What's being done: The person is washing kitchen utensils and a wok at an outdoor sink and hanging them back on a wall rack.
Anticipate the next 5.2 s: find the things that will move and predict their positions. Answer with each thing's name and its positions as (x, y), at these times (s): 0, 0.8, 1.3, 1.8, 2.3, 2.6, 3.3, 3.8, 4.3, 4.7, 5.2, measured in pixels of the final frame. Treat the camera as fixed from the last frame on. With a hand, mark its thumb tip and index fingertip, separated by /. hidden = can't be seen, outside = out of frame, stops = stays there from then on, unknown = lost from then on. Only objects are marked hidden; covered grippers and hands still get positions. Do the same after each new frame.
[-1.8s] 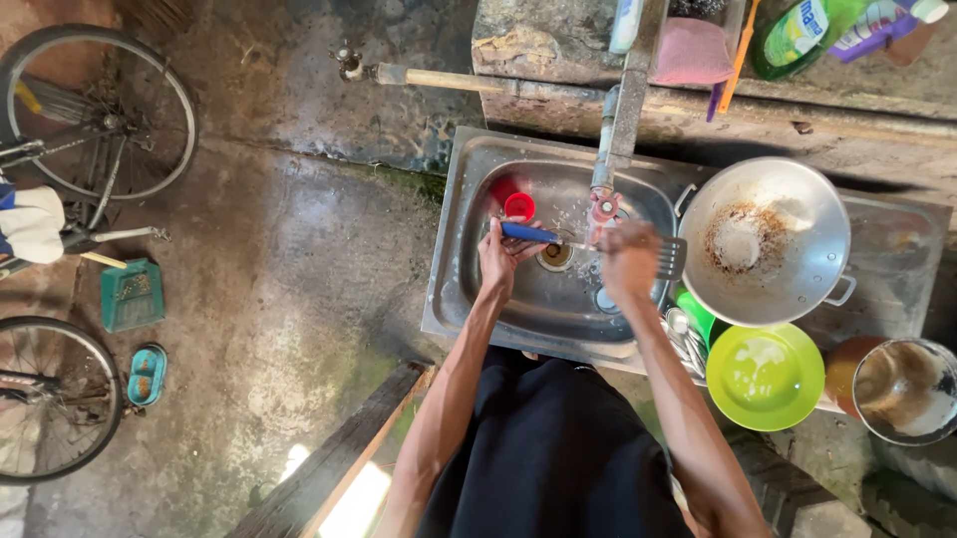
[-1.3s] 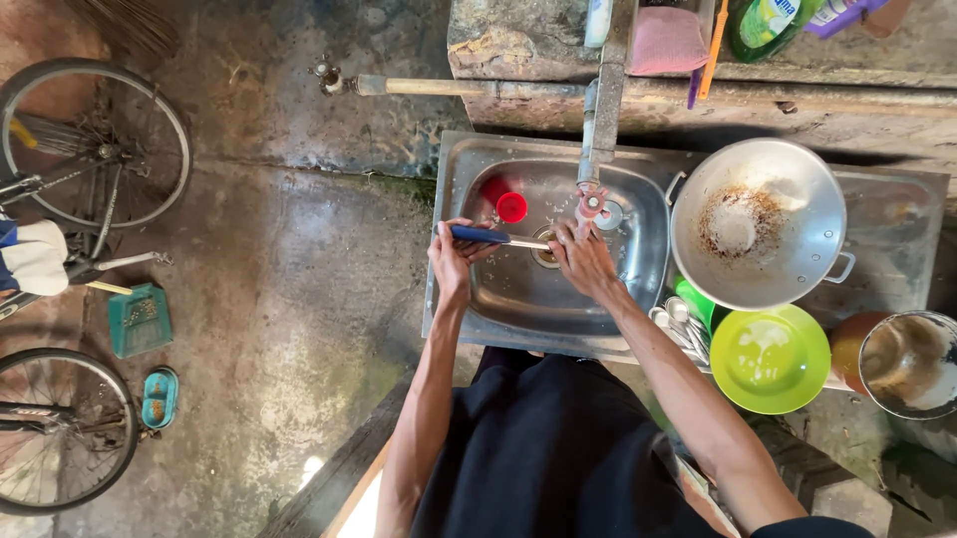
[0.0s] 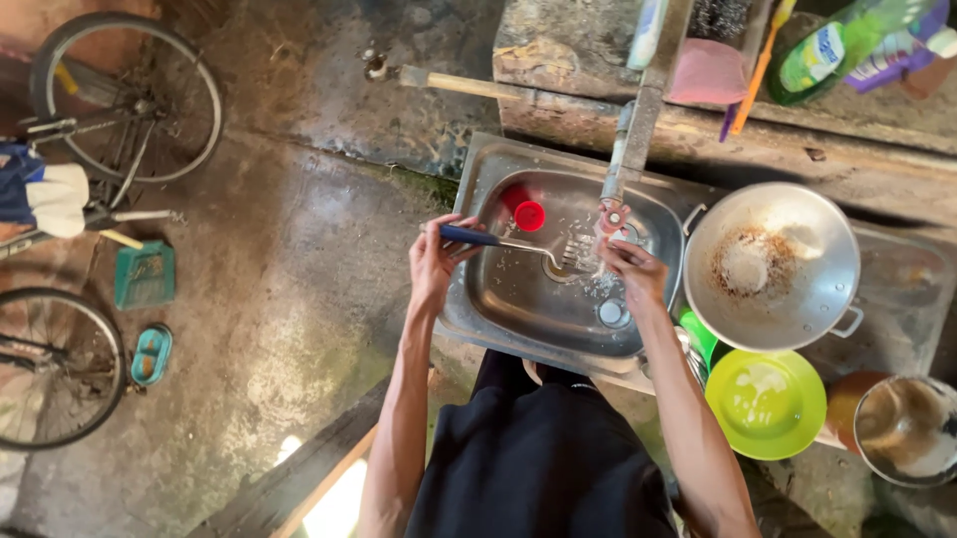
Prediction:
slotted metal spatula with blue handle: (526, 245) (471, 224) (411, 184) (314, 103) (214, 15) outside outside outside outside outside outside
left hand: (426, 222)/(453, 216) (464, 185)/(444, 199) (380, 155)/(385, 163) (276, 73)/(281, 78) outside outside outside outside outside outside outside
right hand: (604, 253)/(611, 242) (484, 240)/(477, 236) (432, 193)/(434, 186) (333, 108)/(333, 112) (238, 29)/(241, 34) outside outside outside outside outside outside

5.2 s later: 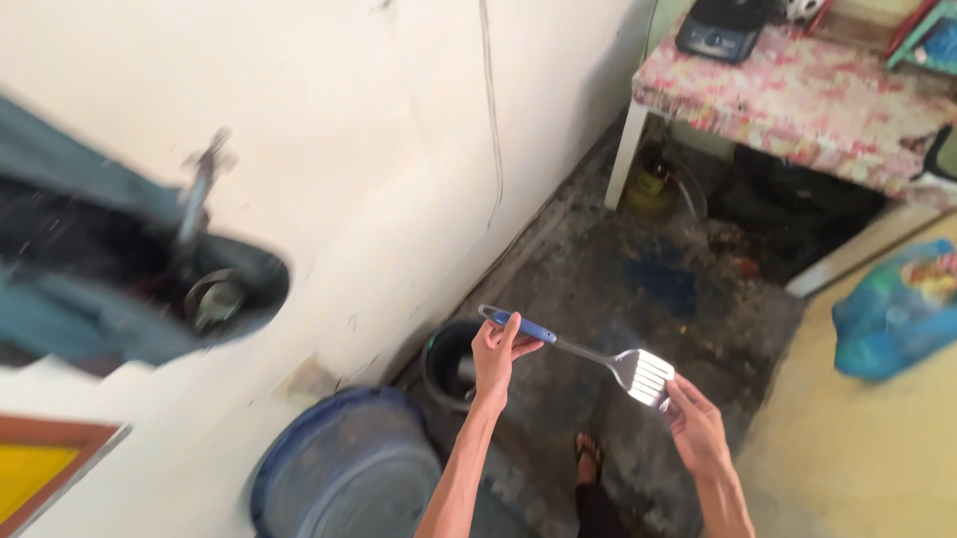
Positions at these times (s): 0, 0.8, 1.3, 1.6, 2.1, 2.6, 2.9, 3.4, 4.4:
slotted metal spatula with blue handle: (579, 350) (623, 180) (625, 19) outside outside outside outside outside hidden
left hand: (515, 316)/(519, 326) (602, 115)/(597, 120) outside outside outside outside outside outside outside/(530, 7)
right hand: (675, 385)/(666, 371) (674, 252)/(668, 247) (657, 96)/(643, 99) (655, 12)/(640, 19) outside outside outside outside outside

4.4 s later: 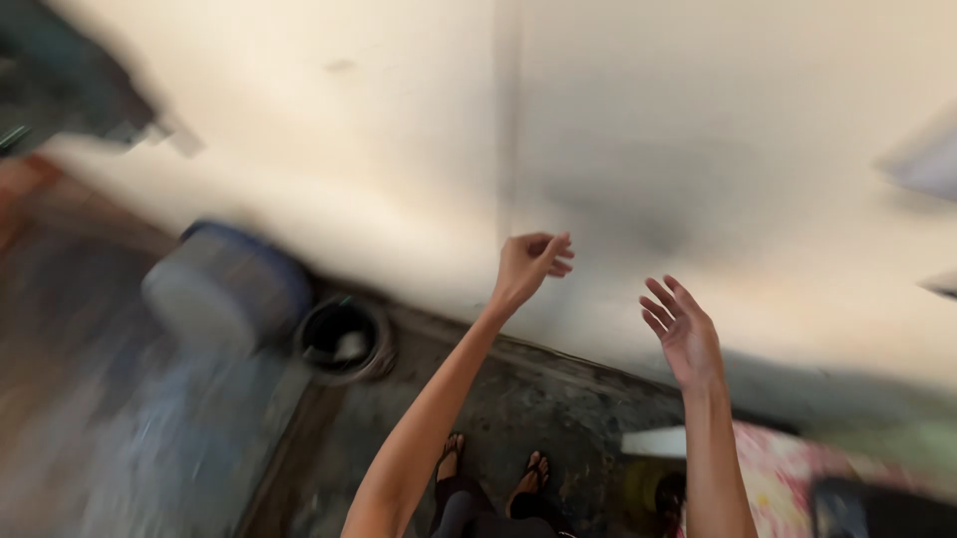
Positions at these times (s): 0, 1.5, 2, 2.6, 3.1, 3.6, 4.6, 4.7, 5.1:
left hand: (565, 235)/(569, 243) outside outside outside outside outside outside outside outside
right hand: (681, 290)/(666, 278) (46, 334)/(43, 340) outside outside outside outside outside outside outside

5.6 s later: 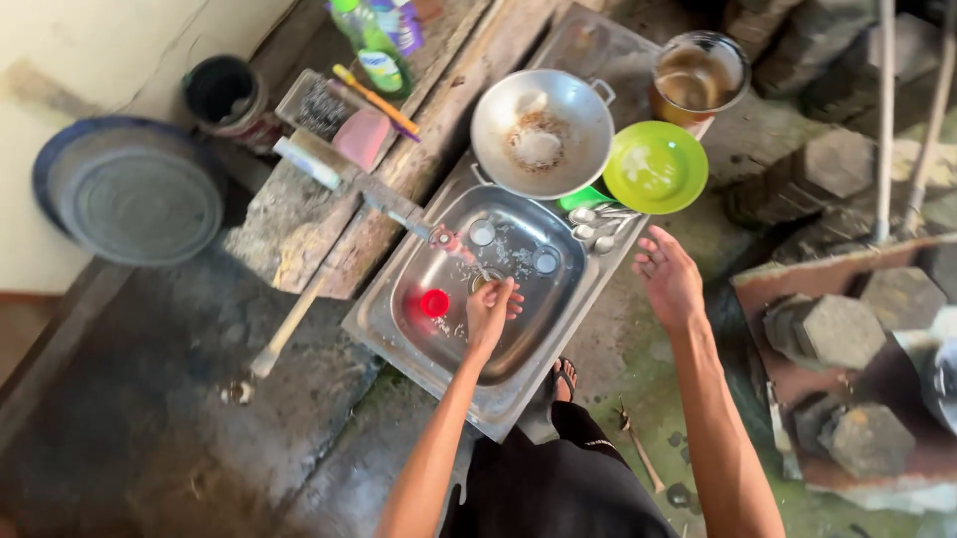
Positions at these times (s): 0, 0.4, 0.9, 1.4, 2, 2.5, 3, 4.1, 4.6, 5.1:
stained aluminium wok: (541, 134) (541, 134) (541, 134) (594, 95) (611, 73) (611, 94) (621, 81) (525, 153) (502, 184) (508, 220)
left hand: (509, 282)/(516, 290) (496, 233)/(506, 240) (500, 164)/(509, 171) (518, 134)/(526, 142) (543, 113)/(544, 113) (533, 105)/(560, 108) (559, 92)/(567, 115) (525, 137)/(537, 163) (512, 157)/(529, 182) (491, 190)/(506, 216)
right hand: (666, 238)/(650, 228) (632, 172)/(621, 166) (653, 80)/(651, 77) (682, 14)/(676, 23) outside outside outside (588, 128)/(563, 105) (567, 151)/(536, 135) (558, 134)/(532, 98)

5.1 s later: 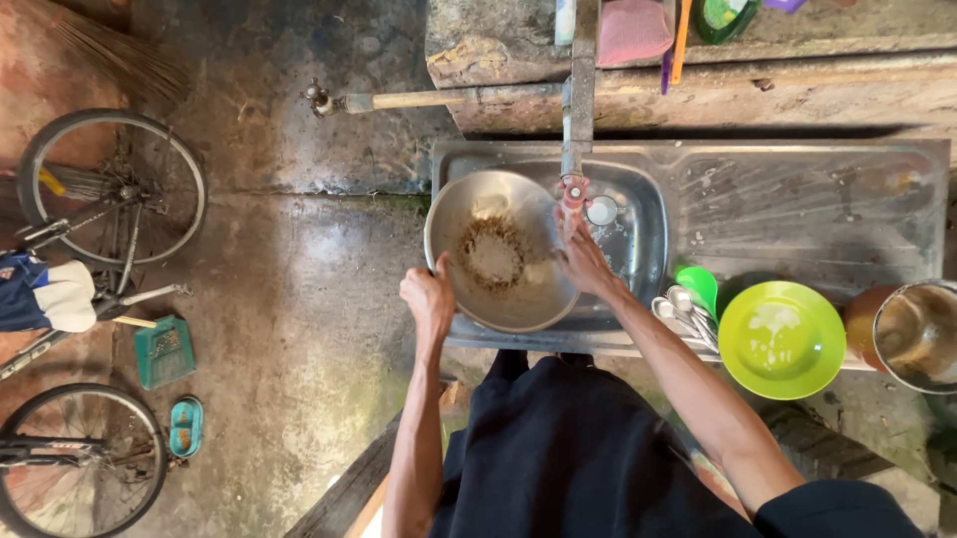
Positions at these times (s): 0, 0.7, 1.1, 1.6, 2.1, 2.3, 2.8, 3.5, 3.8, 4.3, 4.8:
stained aluminium wok: (504, 250) (545, 281) (597, 285) (661, 243) (674, 257) (650, 275) (567, 277) (507, 265) (509, 268) (580, 288) (671, 256)
left hand: (440, 254)/(437, 281) (455, 263)/(461, 299) (518, 272)/(516, 294) (562, 235)/(570, 252) (590, 229)/(597, 225) (576, 262)/(569, 265) (493, 264)/(475, 269) (448, 241)/(440, 264) (438, 233)/(429, 260) (502, 260)/(494, 285) (586, 229)/(581, 240)
right hand: (550, 253)/(555, 206) (625, 232)/(621, 224) (690, 240)/(691, 225) (763, 241)/(776, 216) (802, 237)/(807, 216) (780, 237)/(780, 221) (670, 241)/(666, 234) (556, 210)/(566, 227) (569, 209)/(564, 212) (640, 235)/(654, 244) (739, 205)/(761, 231)

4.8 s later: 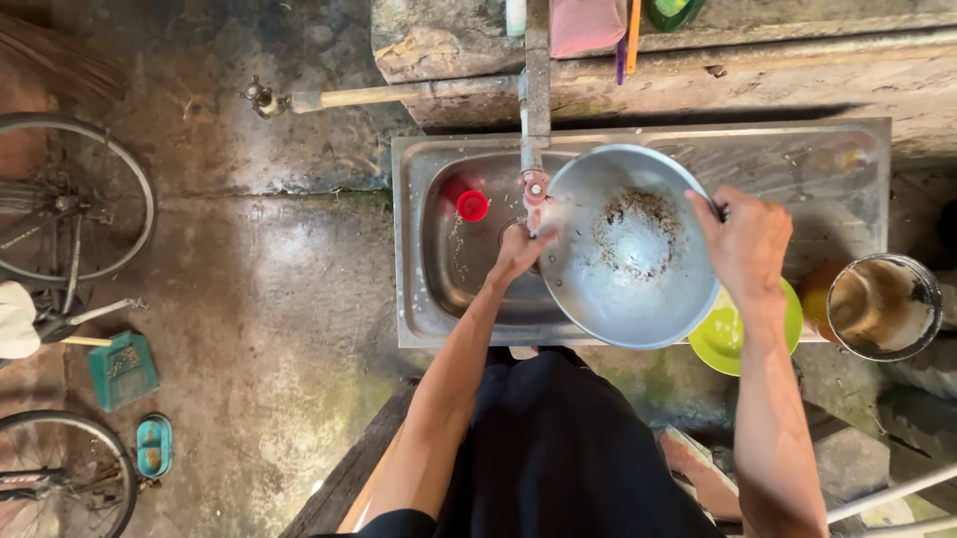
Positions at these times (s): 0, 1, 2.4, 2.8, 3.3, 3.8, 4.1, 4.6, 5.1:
stained aluminium wok: (631, 247) (516, 210) (488, 196) (484, 207) (481, 241) (500, 272) (557, 262) (622, 215) (560, 201)
left hand: (548, 225)/(544, 236) (464, 247)/(474, 277) (445, 254)/(466, 268) (438, 259)/(462, 279) (429, 262)/(431, 292) (412, 248)/(419, 281) (469, 245)/(474, 264) (544, 201)/(544, 211) (497, 200)/(482, 221)
right hand: (690, 195)/(712, 218) (526, 250)/(535, 217) (498, 229)/(516, 187) (478, 271)/(472, 232) (532, 219)/(521, 191) (555, 233)/(568, 230) (619, 224)/(638, 226) (686, 199)/(703, 212) (634, 164)/(644, 159)

